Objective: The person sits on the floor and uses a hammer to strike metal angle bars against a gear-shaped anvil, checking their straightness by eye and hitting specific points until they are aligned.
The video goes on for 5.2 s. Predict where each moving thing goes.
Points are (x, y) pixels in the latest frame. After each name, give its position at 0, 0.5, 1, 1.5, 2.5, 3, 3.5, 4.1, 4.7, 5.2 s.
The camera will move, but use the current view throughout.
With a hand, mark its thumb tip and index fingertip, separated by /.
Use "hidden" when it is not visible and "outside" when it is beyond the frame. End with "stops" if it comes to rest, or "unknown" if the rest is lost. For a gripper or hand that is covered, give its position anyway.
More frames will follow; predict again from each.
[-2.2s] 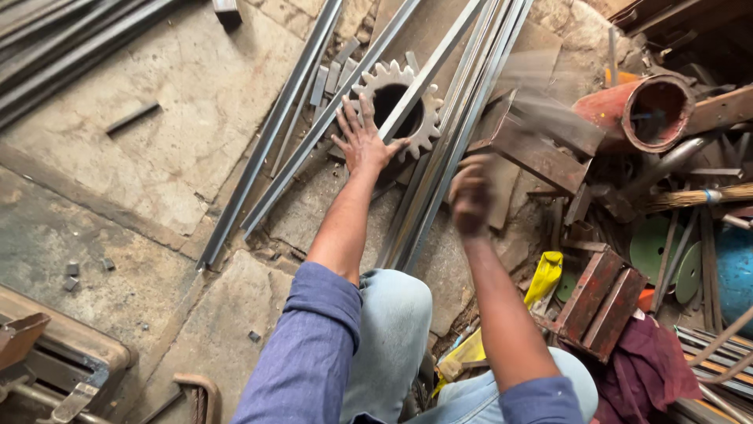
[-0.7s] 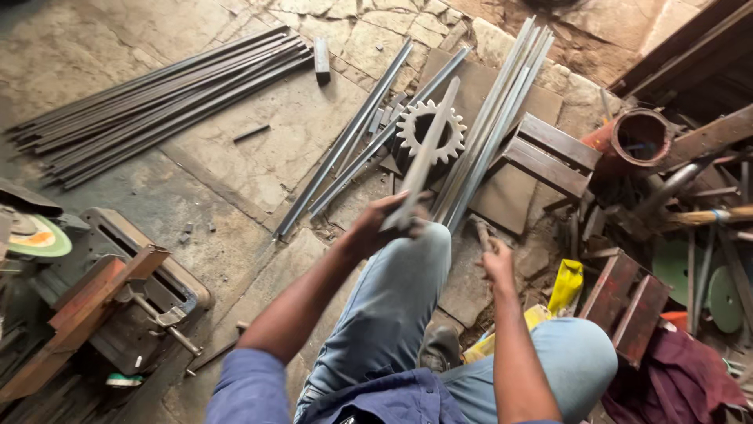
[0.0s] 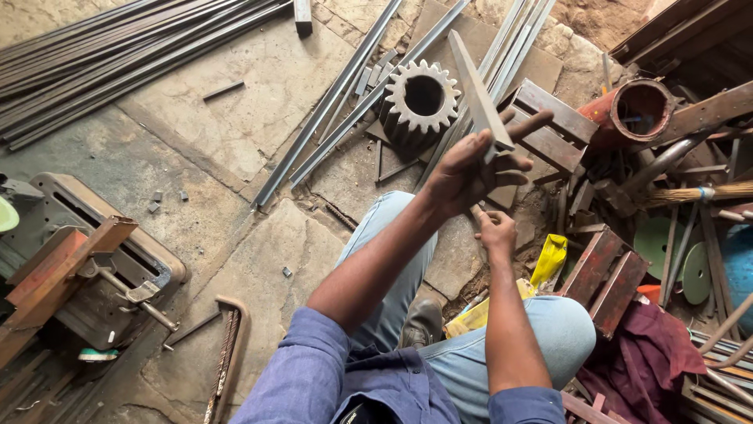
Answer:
hammer: (480, 214) (449, 220) (511, 128) (450, 119) (468, 117) (459, 211) (479, 203) (480, 172) (480, 170) (471, 180)
metal angle bar: (476, 85) (387, 110) (383, 148) (387, 154) (403, 133) (465, 115) hidden hidden hidden hidden
metal angle bar: (379, 92) (379, 92) (379, 92) (379, 92) (379, 92) (379, 92) (379, 92) (376, 92) (379, 67) (401, 73)
left hand: (480, 131)/(517, 110) (341, 216)/(329, 212) (316, 262)/(305, 243) (312, 271)/(303, 253) (342, 221)/(340, 233) (388, 212)/(386, 202) (345, 202)/(334, 192) (331, 163)/(312, 136) (300, 139)/(295, 131) (367, 150)/(363, 141)
right hand: (476, 209)/(483, 216) (436, 229)/(448, 227) (483, 184)/(479, 185) (455, 157)/(465, 155) (447, 172)/(455, 176) (436, 238)/(438, 246) (481, 217)/(485, 199) (479, 169)/(487, 167) (473, 171)/(481, 173) (464, 177)/(472, 178)

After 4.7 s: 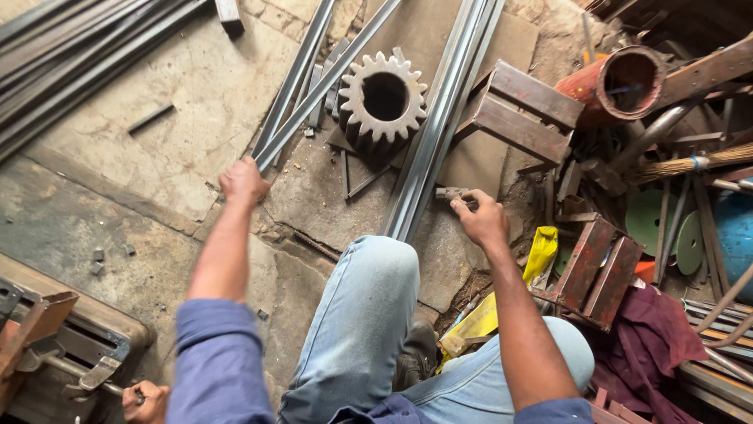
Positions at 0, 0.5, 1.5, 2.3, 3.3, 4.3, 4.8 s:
hammer: (461, 198) (453, 206) (450, 209) (455, 204) (445, 207) (482, 155) (420, 128)
metal angle bar: (332, 74) (361, 101) (401, 129) (461, 81) (400, 98) (374, 130) (378, 127)
left hand: (255, 183)/(249, 174) (328, 198)/(322, 184) (393, 173)/(404, 182) (463, 136)/(490, 106) (379, 135)/(405, 143) (334, 236)/(330, 254) (342, 242)/(334, 256)
right hand: (453, 202)/(463, 199) (445, 206)/(454, 203) (442, 209)/(449, 207) (449, 201)/(457, 198) (442, 209)/(451, 204) (446, 212)/(456, 199) (412, 178)/(418, 175)

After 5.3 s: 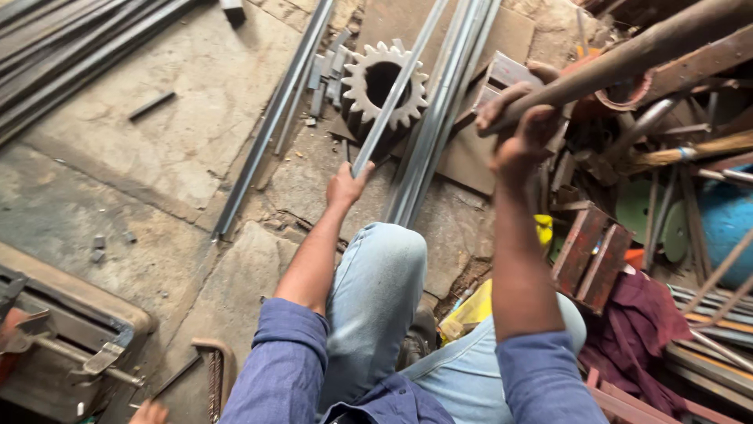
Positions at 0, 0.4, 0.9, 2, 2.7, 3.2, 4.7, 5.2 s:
hammer: (635, 57) (467, 79) (483, 56) (466, 217) (483, 206) (478, 195) (482, 200) (483, 216)
metal angle bar: (400, 85) (402, 92) (361, 141) (434, 96) stops
left hand: (371, 166)/(351, 174) (357, 190)/(344, 195) (299, 274)/(288, 283) (330, 220)/(323, 194) (214, 214)/(217, 208) (222, 236)/(211, 230) (239, 199)/(215, 192) (376, 216)/(354, 187)
right hand: (545, 114)/(529, 86) (458, 146)/(450, 151) (463, 118)/(452, 126) (468, 223)/(478, 212) (497, 190)/(498, 188) (505, 181)/(501, 178) (508, 187)/(505, 185) (502, 202)/(500, 202)

